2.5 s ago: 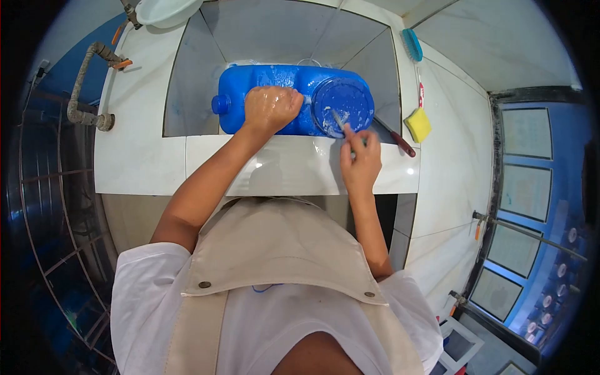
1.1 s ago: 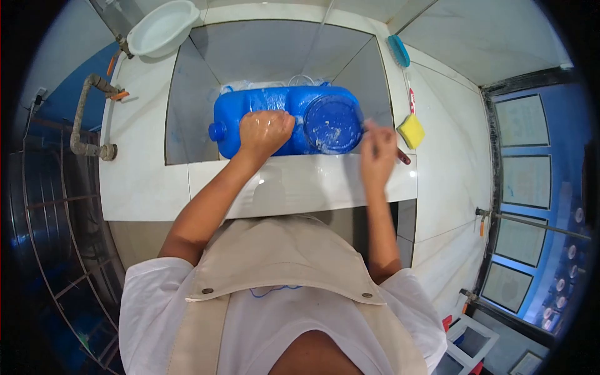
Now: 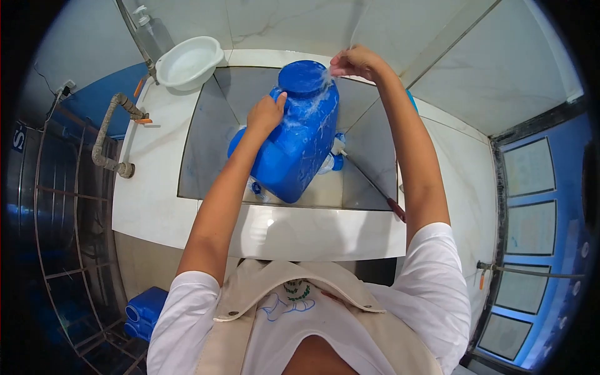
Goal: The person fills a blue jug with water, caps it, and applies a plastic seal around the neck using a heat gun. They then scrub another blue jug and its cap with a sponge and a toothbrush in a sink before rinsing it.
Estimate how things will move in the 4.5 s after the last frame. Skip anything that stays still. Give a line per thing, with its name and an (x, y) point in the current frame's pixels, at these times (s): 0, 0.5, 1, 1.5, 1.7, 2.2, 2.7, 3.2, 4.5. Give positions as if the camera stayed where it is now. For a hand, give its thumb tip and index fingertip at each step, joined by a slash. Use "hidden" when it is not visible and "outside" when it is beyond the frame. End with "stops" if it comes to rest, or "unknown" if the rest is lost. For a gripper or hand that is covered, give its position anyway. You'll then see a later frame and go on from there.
large blue plastic jug: (292, 139) (311, 134) (320, 139) (321, 151) (325, 155) (317, 163) (293, 147) (273, 133) (256, 138)
yellow sponge: hidden hidden hidden (414, 187) (414, 185) (358, 132) (359, 106) (255, 138) (256, 138)
left hand: (287, 95)/(273, 107) (325, 101)/(317, 87) (348, 107)/(337, 92) (337, 145)/(333, 131) (340, 154)/(335, 140) (340, 169)/(330, 154) (299, 148)/(281, 141) (254, 113)/(242, 123) (218, 129)/(212, 143)
right hand: (336, 58)/(333, 62) (337, 49)/(333, 53) (343, 47)/(338, 49) (401, 197)/(420, 189) (404, 189)/(419, 188) (358, 138)/(360, 134) (353, 100)/(349, 106) (258, 151)/(252, 142) (258, 149)/(262, 131)

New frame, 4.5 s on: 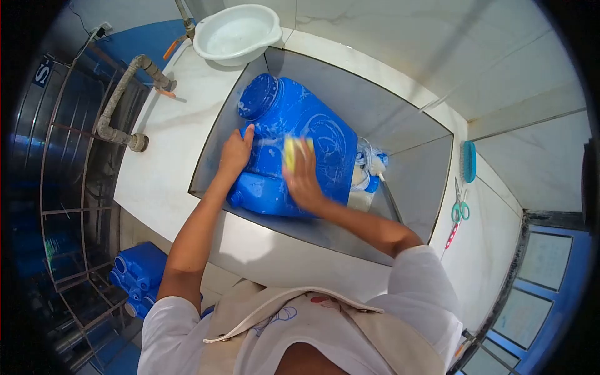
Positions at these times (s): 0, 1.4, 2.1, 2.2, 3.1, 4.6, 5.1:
large blue plastic jug: (295, 148) (289, 153) (296, 154) (297, 152) (307, 153) (309, 165) (298, 161)
small blue screw cap: hidden hidden hidden hidden (274, 76) (323, 119) (276, 82)
yellow sponge: (296, 152) (304, 199) (344, 117) (354, 153) (355, 162) (376, 164) (354, 161)
left hand: (253, 126)/(243, 138) (254, 123)/(242, 134) (255, 123)/(242, 135) (253, 123)/(242, 134) (284, 111)/(278, 100) (295, 152)/(288, 131) (267, 110)/(259, 114)
right hand: (295, 165)/(305, 145) (304, 206)/(301, 202) (336, 123)/(344, 118) (342, 150)/(352, 144) (348, 154)/(346, 149) (372, 158)/(370, 155) (342, 159)/(353, 155)

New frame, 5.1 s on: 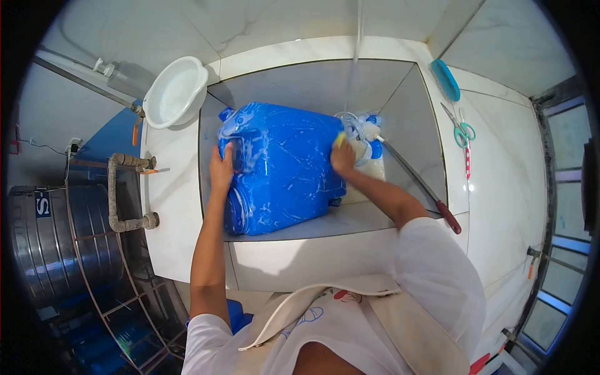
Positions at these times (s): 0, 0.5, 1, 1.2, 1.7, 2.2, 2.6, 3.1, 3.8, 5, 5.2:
large blue plastic jug: (283, 169) (279, 168) (286, 162) (289, 156) (310, 149) (329, 152) (318, 148) (312, 152) (351, 130) (377, 211) (375, 199)
small blue screw cap: (226, 114) (222, 117) (241, 98) (280, 82) (264, 87) (248, 93) hidden hidden (281, 102) (307, 205) (311, 223)
yellow sponge: (339, 140) (331, 147) (294, 47) stops
teal-handled scissors: (461, 129) (461, 129) (461, 129) (461, 129) hidden hidden hidden hidden hidden (454, 121) (454, 120)
left hand: (231, 143)/(229, 148) (229, 139)/(226, 147) (244, 133)/(237, 136) (270, 122)/(261, 116) (322, 102)/(309, 84) (312, 91)/(297, 96) (307, 117)/(285, 136) (295, 137)/(281, 141) (355, 90)/(350, 79) (332, 246)/(321, 225) (318, 228)/(302, 221)
right hand: (327, 144)/(336, 135) (323, 153)/(328, 143) (286, 65)/(284, 60) (318, 57)/(312, 61) (335, 48)/(329, 53) (341, 42)/(338, 46) (344, 39)/(337, 44) (348, 38)/(345, 43) (339, 39)/(332, 44) (460, 148)/(458, 141) (467, 136)/(469, 133)

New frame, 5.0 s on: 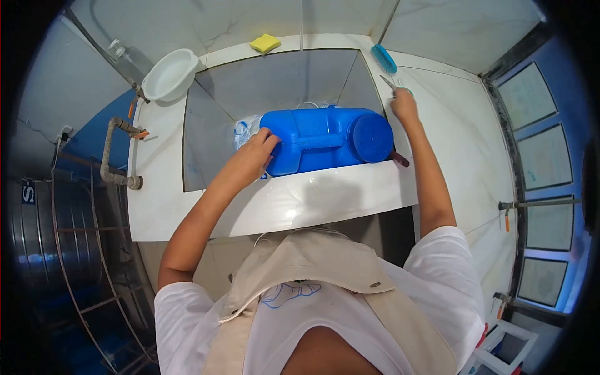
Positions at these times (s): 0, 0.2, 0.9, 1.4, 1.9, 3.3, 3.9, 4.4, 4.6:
small blue screw cap: (267, 134) (270, 147) (271, 145) (301, 53) (320, 59) (319, 68) (315, 73) (313, 65) (316, 64)
teal-handled scissors: (392, 86) (396, 90) (310, 53) (327, 61) (351, 73) (360, 84) (332, 62) (338, 55) (333, 55)
left hand: (285, 151)/(276, 135) (275, 149)/(263, 149) (282, 158)/(273, 139) (314, 45)/(307, 52) (328, 64)/(326, 57) (322, 67)/(318, 66) (319, 82)/(315, 71) (321, 72)/(312, 64) (320, 69)/(313, 61)
right hand: (394, 98)/(393, 95) (403, 94)/(406, 93) (301, 56)/(300, 56) (331, 54)/(324, 59) (357, 67)/(347, 91) (349, 83)/(342, 92) (330, 76)/(337, 67) (327, 68)/(333, 60) (328, 65)/(337, 58)

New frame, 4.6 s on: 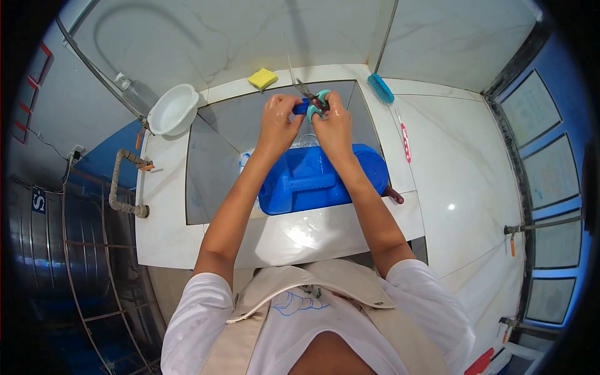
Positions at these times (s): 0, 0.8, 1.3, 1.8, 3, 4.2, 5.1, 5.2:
small blue screw cap: (301, 108) (288, 104) (289, 106) (301, 109) (295, 107) (274, 113) (314, 108) (310, 108)
teal-handled scissors: (314, 100) (314, 131) (305, 130) (314, 97) (305, 100) (292, 82) (389, 141) (390, 142)
left hand: (305, 113)/(297, 105) (294, 105)/(290, 101) (297, 108)/(293, 103) (308, 111)/(307, 104) (302, 107)/(301, 102) (279, 100)/(278, 101) (320, 97)/(324, 107) (313, 94)/(322, 105)
right hand: (312, 109)/(321, 101) (326, 120)/(309, 148) (312, 121)/(299, 145) (312, 105)/(319, 97) (308, 108)/(315, 98) (291, 89)/(295, 93) (393, 144)/(400, 147) (399, 136)/(405, 140)

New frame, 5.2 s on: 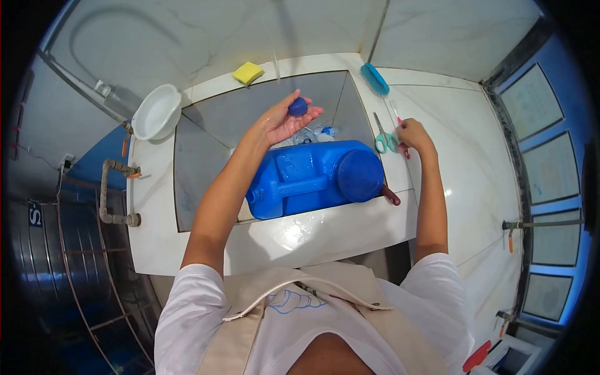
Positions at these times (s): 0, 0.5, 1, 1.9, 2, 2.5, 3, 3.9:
small blue screw cap: (297, 107) (261, 116) (227, 147) (155, 182) (150, 182) (159, 161) (212, 162) (201, 176)
pink and white toothbrush: (401, 129) (311, 117) (207, 185) (129, 142) (133, 130) (117, 185) (157, 203) (166, 224)
left hand: (300, 92)/(310, 104) (254, 102)/(267, 104) (219, 138)/(233, 133) (148, 178)/(154, 174) (144, 178)/(148, 175) (154, 152)/(157, 148) (203, 152)/(210, 150) (174, 167)/(207, 163)
right hand: (394, 133)/(401, 136) (339, 124)/(336, 109) (259, 182)/(248, 163) (154, 128)/(154, 126) (152, 119)/(153, 117) (176, 178)/(162, 168) (233, 200)/(217, 177) (237, 206)/(220, 185)

